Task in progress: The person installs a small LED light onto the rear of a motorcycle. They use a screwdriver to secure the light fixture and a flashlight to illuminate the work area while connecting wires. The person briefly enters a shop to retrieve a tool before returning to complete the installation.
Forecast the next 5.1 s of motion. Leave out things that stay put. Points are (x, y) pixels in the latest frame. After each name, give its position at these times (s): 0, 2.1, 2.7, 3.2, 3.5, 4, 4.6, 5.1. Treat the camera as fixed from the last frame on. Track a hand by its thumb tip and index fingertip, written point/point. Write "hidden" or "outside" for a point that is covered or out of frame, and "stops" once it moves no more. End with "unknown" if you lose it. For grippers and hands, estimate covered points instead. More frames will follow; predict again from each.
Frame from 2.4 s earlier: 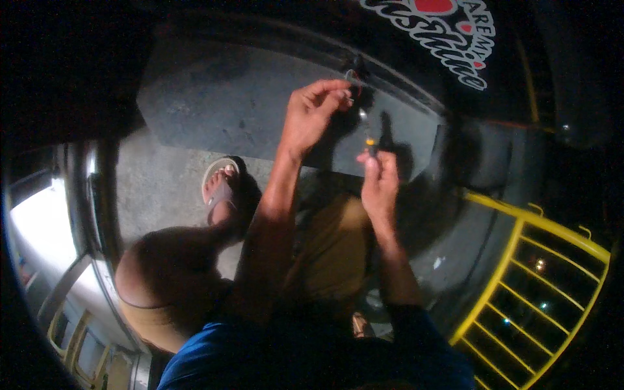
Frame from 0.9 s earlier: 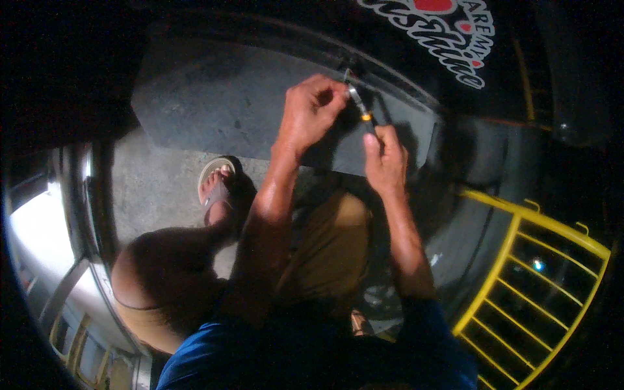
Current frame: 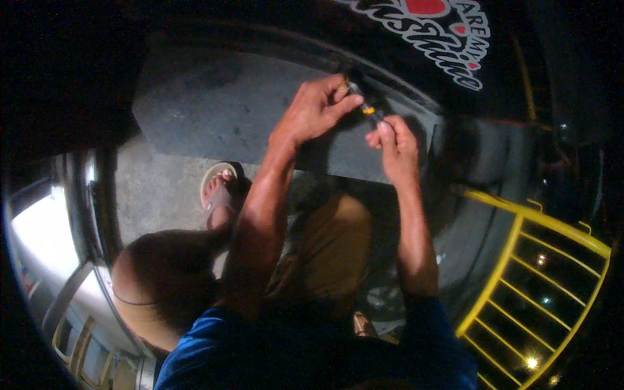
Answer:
black and yellow pliers: (369, 111) hidden (374, 140) (377, 136) (379, 133) (374, 122) stops
left hand: (359, 100)/(332, 102) (347, 124)/(347, 123) (358, 95)/(363, 93) (363, 92)/(361, 90) (358, 90)/(359, 90) (358, 90)/(360, 91) (356, 91)/(360, 93) (357, 102)/(354, 96)
right hand: (380, 121)/(376, 128) (362, 98)/(360, 98) (365, 99)/(361, 104) (371, 152)/(382, 147) (374, 149)/(384, 152) (369, 136)/(372, 139) (372, 132)/(376, 139) (374, 134)/(378, 140)

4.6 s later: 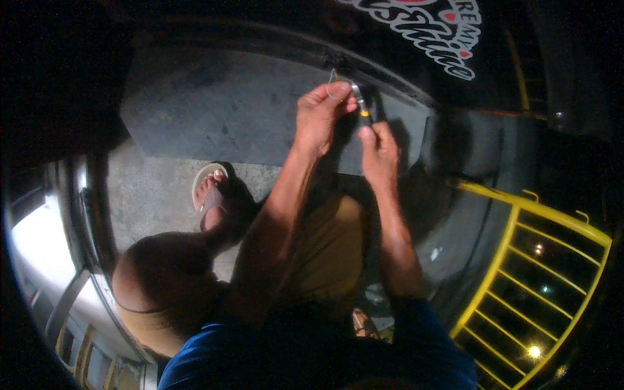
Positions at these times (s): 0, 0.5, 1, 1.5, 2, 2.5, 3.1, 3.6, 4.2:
black and yellow pliers: (365, 115) (367, 116) (365, 113) (366, 108) (365, 108) (376, 119) (371, 124) (368, 109) (372, 129)
left hand: (344, 86)/(349, 88) (346, 96)/(343, 90) (348, 91)/(341, 89) (357, 97)/(338, 94) (356, 96)/(328, 97) (356, 104)/(337, 101) (297, 85)/(301, 87) (337, 80)/(338, 80) (322, 84)/(323, 84)
right hand: (363, 127)/(367, 134) (365, 129)/(369, 135) (367, 124)/(368, 132) (372, 120)/(374, 126) (372, 118)/(372, 127) (377, 130)/(379, 136) (366, 137)/(376, 138) (366, 118)/(370, 114) (362, 147)/(368, 140)

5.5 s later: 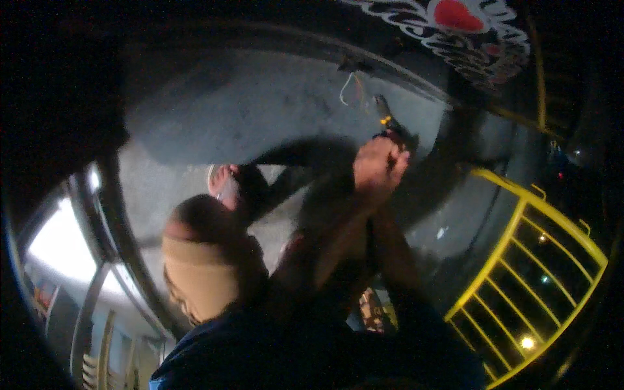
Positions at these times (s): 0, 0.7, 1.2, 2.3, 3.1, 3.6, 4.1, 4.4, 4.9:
left hand: (407, 157)/(397, 157) (305, 363)/(273, 343) outside outside unknown
right hand: (382, 149)/(399, 137) (404, 270)/(405, 261) (381, 337)/(377, 320) outside/(172, 388) unknown

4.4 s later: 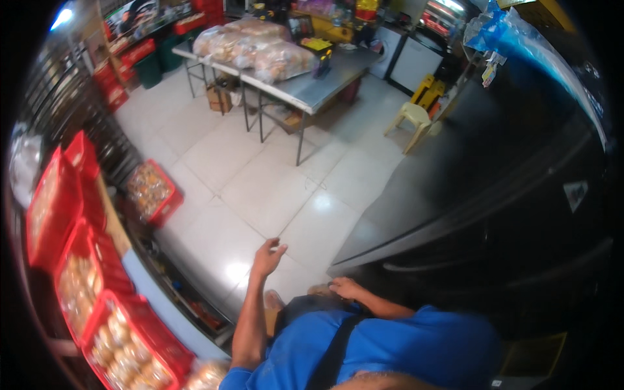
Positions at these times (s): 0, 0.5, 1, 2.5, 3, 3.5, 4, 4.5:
left hand: (286, 246)/(278, 240) (276, 240)/(274, 233) (315, 138)/(312, 144) (373, 64)/(369, 63) (378, 74)/(367, 72) (377, 74)/(362, 71) (381, 74)/(367, 69) (382, 56)/(375, 59)
right hand: (331, 287)/(333, 285) (327, 242)/(329, 243) (358, 169)/(359, 172) (382, 36)/(381, 38) (388, 9)/(387, 9) outside outside (395, 24)/(392, 23)

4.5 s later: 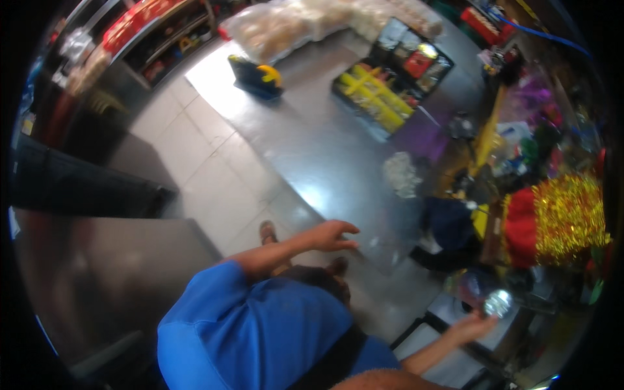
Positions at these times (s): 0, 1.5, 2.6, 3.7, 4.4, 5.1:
round black LED light with wire lead: (497, 304) (117, 75) (82, 90) hidden (43, 148) (44, 199)
small black key fob with key: hidden hidden hidden hidden (80, 127) (64, 168)
left hand: (355, 245)/(356, 229) (112, 70)/(113, 67) (78, 95)/(77, 96) (44, 140)/(42, 141) (39, 150)/(38, 150) (42, 204)/(41, 206)
right hand: (497, 315)/(503, 306) (147, 81)/(144, 78) (133, 87)/(135, 89) (87, 129)/(88, 130) (78, 128)/(82, 129) (62, 168)/(66, 169)

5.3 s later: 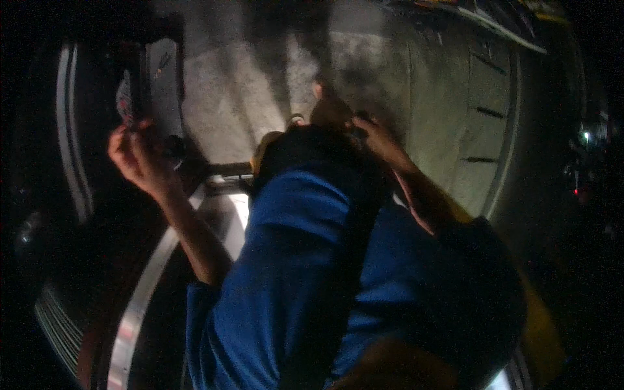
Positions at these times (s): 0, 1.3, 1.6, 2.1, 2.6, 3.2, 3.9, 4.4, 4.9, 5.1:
round black LED light with wire lead: (173, 151) (131, 181) (142, 178) (150, 180) (129, 168) (116, 129) (167, 98) (176, 105) (182, 99) (178, 104)
small black key fob with key: (360, 121) (233, 37) (206, 49) (199, 43) (203, 35) hidden hidden hidden hidden hidden
left hand: (134, 135)/(125, 128) (116, 187)/(111, 189) (131, 196)/(126, 200) (137, 205)/(134, 210) (117, 192)/(113, 197) (104, 143)/(101, 145) (149, 98)/(150, 97) (155, 101)/(158, 99) (158, 99)/(160, 96) (154, 104)/(156, 102)
right hand: (355, 122)/(350, 121) (234, 43)/(233, 38) (209, 50)/(212, 49) (202, 41)/(202, 43) (206, 32)/(205, 36) (158, 70)/(156, 71) (152, 90)/(154, 91) (160, 93)/(159, 94) (161, 90)/(161, 92) (151, 88)/(150, 89)

